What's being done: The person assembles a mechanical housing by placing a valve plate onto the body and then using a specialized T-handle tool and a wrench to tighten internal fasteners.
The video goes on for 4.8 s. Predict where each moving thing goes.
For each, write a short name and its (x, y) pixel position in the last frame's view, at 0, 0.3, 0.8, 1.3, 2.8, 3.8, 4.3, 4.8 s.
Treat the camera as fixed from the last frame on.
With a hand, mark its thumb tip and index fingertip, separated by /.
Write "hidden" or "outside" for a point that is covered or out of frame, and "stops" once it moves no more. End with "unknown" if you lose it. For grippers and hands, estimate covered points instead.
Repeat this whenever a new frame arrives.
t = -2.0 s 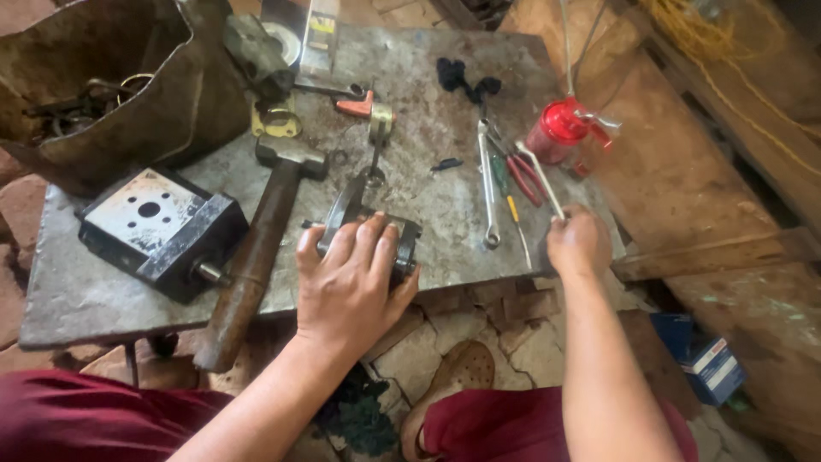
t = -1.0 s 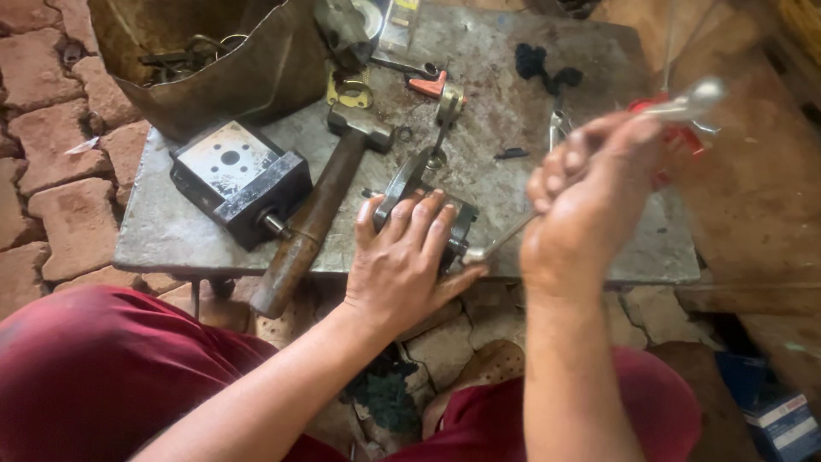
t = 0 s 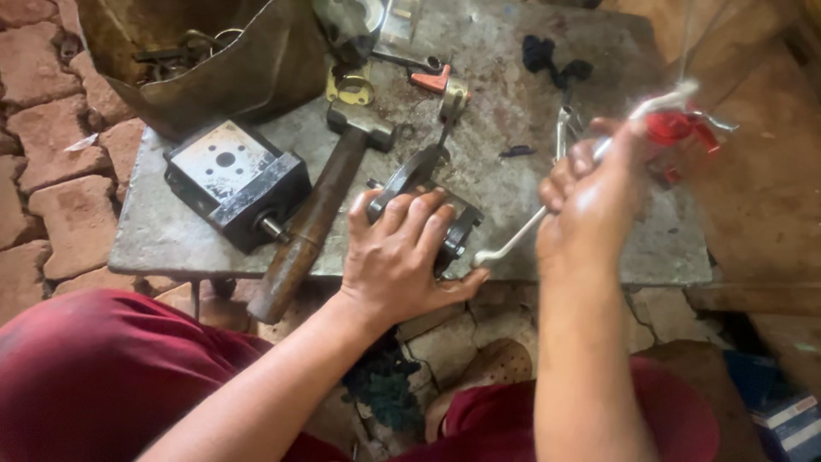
long silver offset ring wrench: (577, 182) (520, 234) (552, 185) (554, 184) (557, 169) (572, 162) (544, 172) (551, 180)
left hand: (483, 272)/(444, 209) (463, 268)/(444, 206) (470, 258)/(444, 208) (457, 262)/(438, 208) (448, 260)/(416, 190) (442, 248)/(406, 188) (440, 249)/(406, 192) (438, 254)/(402, 191)
right hand: (644, 124)/(595, 135) (524, 234)/(506, 214) (605, 132)/(567, 152) (581, 170)/(529, 181) (623, 128)/(550, 178) (617, 145)/(552, 179) (601, 128)/(558, 149) (565, 183)/(514, 195)

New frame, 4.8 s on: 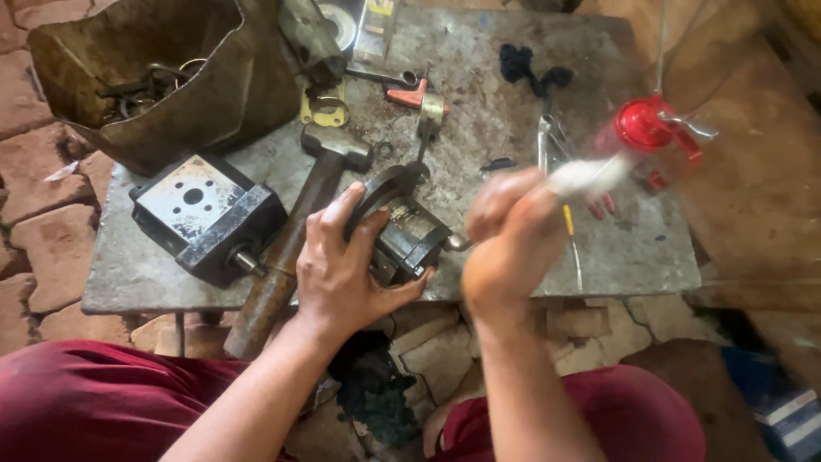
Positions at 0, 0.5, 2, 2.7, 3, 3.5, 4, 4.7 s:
long silver offset ring wrench: (529, 205) (555, 171) (535, 196) (534, 207) (550, 164) (538, 217) (545, 185) (522, 232)
left hand: (423, 273)/(380, 212) (424, 269)/(381, 210) (423, 273)/(382, 212) (426, 272)/(389, 211) (426, 276)/(390, 214) (426, 275)/(388, 213) (430, 269)/(394, 211) (427, 323)/(398, 220)
right hand: (541, 213)/(493, 218) (606, 121)/(561, 149) (548, 199)/(510, 204) (549, 208)/(513, 226) (634, 111)/(563, 167) (577, 210)/(524, 217) (583, 182)/(531, 212) (579, 214)/(519, 234)

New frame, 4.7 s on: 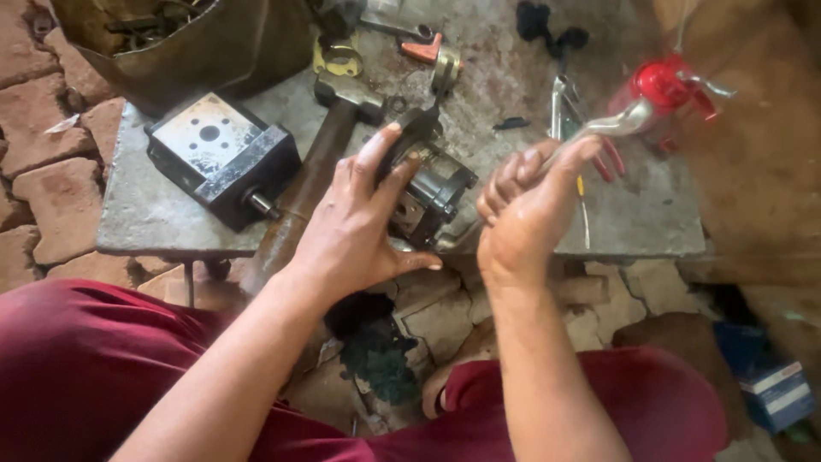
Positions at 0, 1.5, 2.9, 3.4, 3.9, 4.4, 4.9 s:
long silver offset ring wrench: (539, 173) (528, 186) (521, 186) (511, 187) (432, 264) (497, 217) (520, 177)
left hand: (435, 268)/(412, 160) (443, 254)/(411, 159) (443, 254)/(412, 164) (435, 244)/(412, 162) (443, 246)/(408, 162) (439, 249)/(408, 165) (435, 249)/(408, 168)
right hand: (599, 151)/(534, 178) (594, 135)/(544, 158) (579, 131)/(536, 155) (574, 125)/(529, 154) (508, 189)/(473, 206) (512, 220)/(476, 224) (547, 164)/(504, 187)

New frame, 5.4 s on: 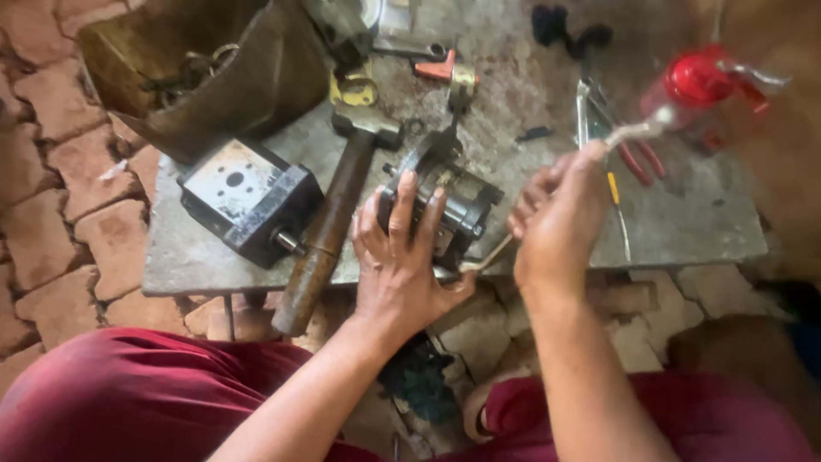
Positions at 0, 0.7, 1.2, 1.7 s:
long silver offset ring wrench: (554, 196) (539, 210) (539, 205) (548, 206)
right hand: (596, 160)/(558, 182) (594, 141)/(554, 172) (594, 155)/(552, 183) (560, 171)/(530, 193)

